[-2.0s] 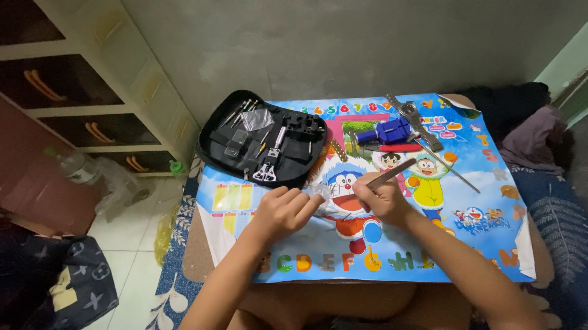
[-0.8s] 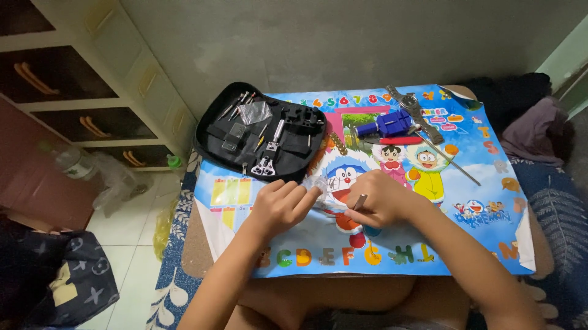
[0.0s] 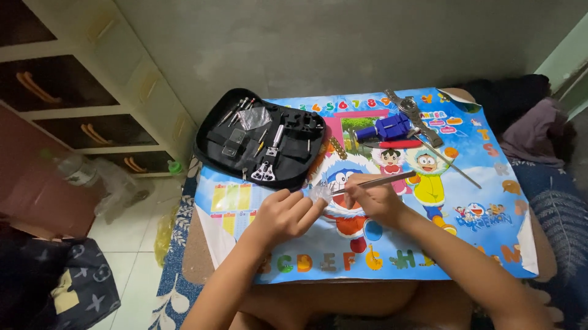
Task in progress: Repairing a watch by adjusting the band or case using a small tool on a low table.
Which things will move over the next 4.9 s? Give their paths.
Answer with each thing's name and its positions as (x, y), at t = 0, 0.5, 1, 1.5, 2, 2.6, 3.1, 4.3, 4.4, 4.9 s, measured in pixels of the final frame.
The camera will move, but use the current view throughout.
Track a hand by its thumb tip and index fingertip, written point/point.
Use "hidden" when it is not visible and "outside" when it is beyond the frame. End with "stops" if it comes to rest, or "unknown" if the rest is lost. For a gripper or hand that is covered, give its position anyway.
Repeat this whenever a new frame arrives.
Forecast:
metal tweezers: (375, 182) (374, 161) (376, 161) (375, 162) (374, 163) (358, 183) (353, 191) (349, 217) (349, 219) (351, 205)
small clear plastic container: (320, 194) (319, 193) (318, 194) (318, 194) (318, 195) (318, 194) (318, 193) (308, 187) (309, 185) (303, 182)
left hand: (323, 202)/(319, 202) (318, 198)/(317, 201) (319, 198)/(317, 201) (318, 199)/(315, 203) (317, 198)/(316, 203) (316, 196)/(315, 202) (317, 196)/(314, 202) (307, 190)/(307, 196) (310, 190)/(306, 195) (303, 188)/(301, 189)
right hand: (344, 184)/(349, 208) (358, 168)/(374, 189) (363, 165)/(378, 184) (367, 170)/(377, 183) (366, 171)/(375, 181) (349, 187)/(359, 194) (343, 188)/(355, 201) (333, 218)/(343, 214) (338, 211)/(353, 211) (340, 202)/(349, 210)

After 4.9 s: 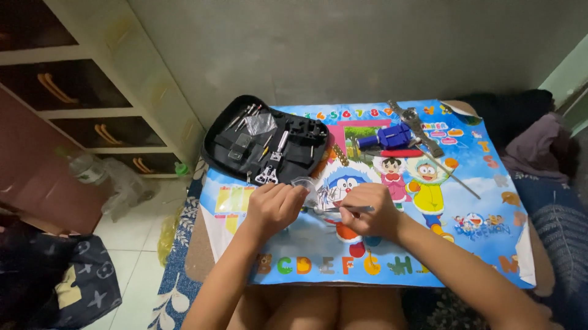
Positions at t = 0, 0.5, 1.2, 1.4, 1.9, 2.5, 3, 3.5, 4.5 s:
metal tweezers: (349, 210) (359, 219) (360, 220) (363, 221) (360, 225) (358, 230) (351, 234) (352, 229) (373, 185)
small clear plastic container: (303, 186) (290, 176) (292, 177) (293, 177) (292, 177) (293, 177) (292, 176) (293, 177) (314, 196)
left hand: (303, 192)/(302, 192) (290, 179)/(290, 179) (292, 181)/(292, 182) (292, 181)/(292, 182) (294, 182)/(293, 183) (292, 181)/(292, 184) (293, 181)/(293, 183) (293, 181)/(292, 183) (313, 200)/(312, 203)
right hand: (339, 207)/(348, 216) (347, 218)/(358, 225) (349, 221)/(363, 227) (352, 222)/(366, 227) (349, 227)/(365, 229) (345, 231)/(360, 234) (340, 236)/(356, 235) (341, 237)/(353, 237) (349, 191)/(341, 199)

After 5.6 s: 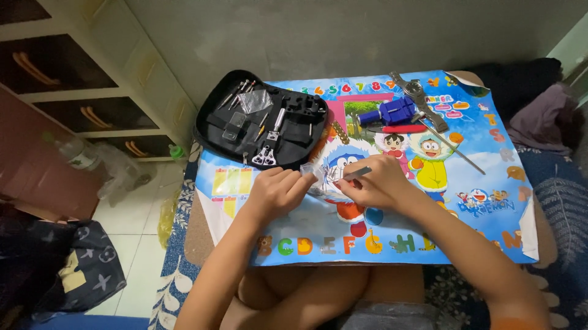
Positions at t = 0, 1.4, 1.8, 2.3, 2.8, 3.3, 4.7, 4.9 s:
metal tweezers: (353, 175) (377, 178) (367, 181) (362, 183) (363, 186) (372, 173) (365, 166) (365, 167)
small clear plastic container: (311, 172) (315, 176) stops
left hand: (310, 175)/(308, 181) (314, 181)/(314, 183) (318, 182)/(315, 185) (318, 182)/(316, 185) (322, 185)/(321, 186) (322, 186)/(321, 188) (317, 182)/(316, 185) (317, 182)/(315, 185)
right hand: (341, 179)/(351, 184) (350, 173)/(342, 174) (343, 179)/(333, 176) (337, 179)/(330, 182) (337, 184)/(334, 192) (341, 175)/(344, 184) (349, 161)/(356, 178) (347, 163)/(355, 176)

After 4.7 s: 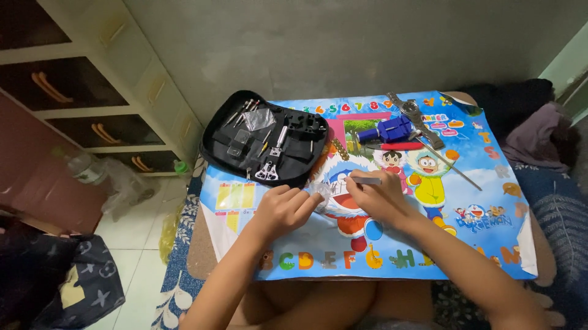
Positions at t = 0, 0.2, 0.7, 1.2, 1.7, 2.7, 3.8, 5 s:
metal tweezers: (364, 181) (364, 181) (362, 182) (361, 181) (362, 177) (365, 209) (358, 184) (347, 169)
small clear plastic container: (319, 192) (319, 191) (319, 191) (320, 192) (307, 181) (321, 191) (311, 183) (311, 184)
left hand: (318, 195)/(316, 198) (317, 195)/(316, 199) (320, 196)/(317, 198) (319, 197)/(317, 199) (304, 186)/(304, 189) (318, 194)/(318, 200) (310, 188)/(309, 190) (312, 188)/(311, 190)
right hand: (348, 176)/(356, 192) (347, 178)/(354, 190) (345, 178)/(354, 191) (347, 178)/(355, 192) (350, 179)/(358, 193) (342, 195)/(346, 201) (346, 186)/(355, 197) (338, 182)/(349, 196)

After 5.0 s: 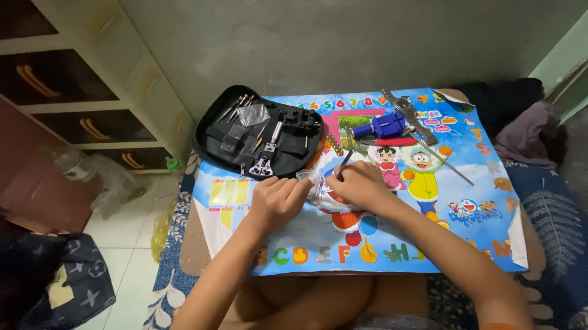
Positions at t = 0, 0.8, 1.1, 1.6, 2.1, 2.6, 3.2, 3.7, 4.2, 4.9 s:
metal tweezers: (343, 165) (364, 187) (362, 192) (366, 187) (379, 181) (368, 176) (352, 178) (347, 171) (339, 163) (369, 181)
small clear plastic container: (307, 179) (318, 187) (319, 187) (318, 187) (319, 187) (314, 186) (300, 175) (306, 175) (313, 178) (317, 183)
left hand: (308, 183)/(307, 185) (322, 195)/(318, 197) (323, 197)/(319, 198) (324, 197)/(318, 198) (322, 196)/(320, 196) (315, 190)/(312, 195) (299, 179)/(299, 181) (308, 181)/(308, 184) (316, 183)/(317, 185) (317, 190)/(318, 193)
right hand: (333, 178)/(344, 191) (335, 184)/(341, 199) (334, 187)/(339, 203) (336, 182)/(342, 199) (351, 176)/(351, 194) (342, 178)/(352, 194) (335, 180)/(348, 194) (332, 176)/(344, 192) (329, 176)/(338, 191) (340, 178)/(347, 193)

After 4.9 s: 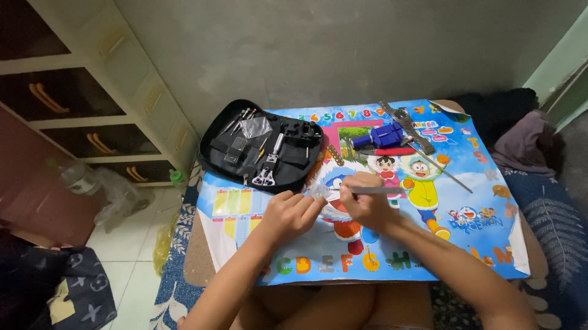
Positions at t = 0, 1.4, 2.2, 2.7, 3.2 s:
right hand: (340, 187)/(348, 202) (350, 177)/(349, 197) stops

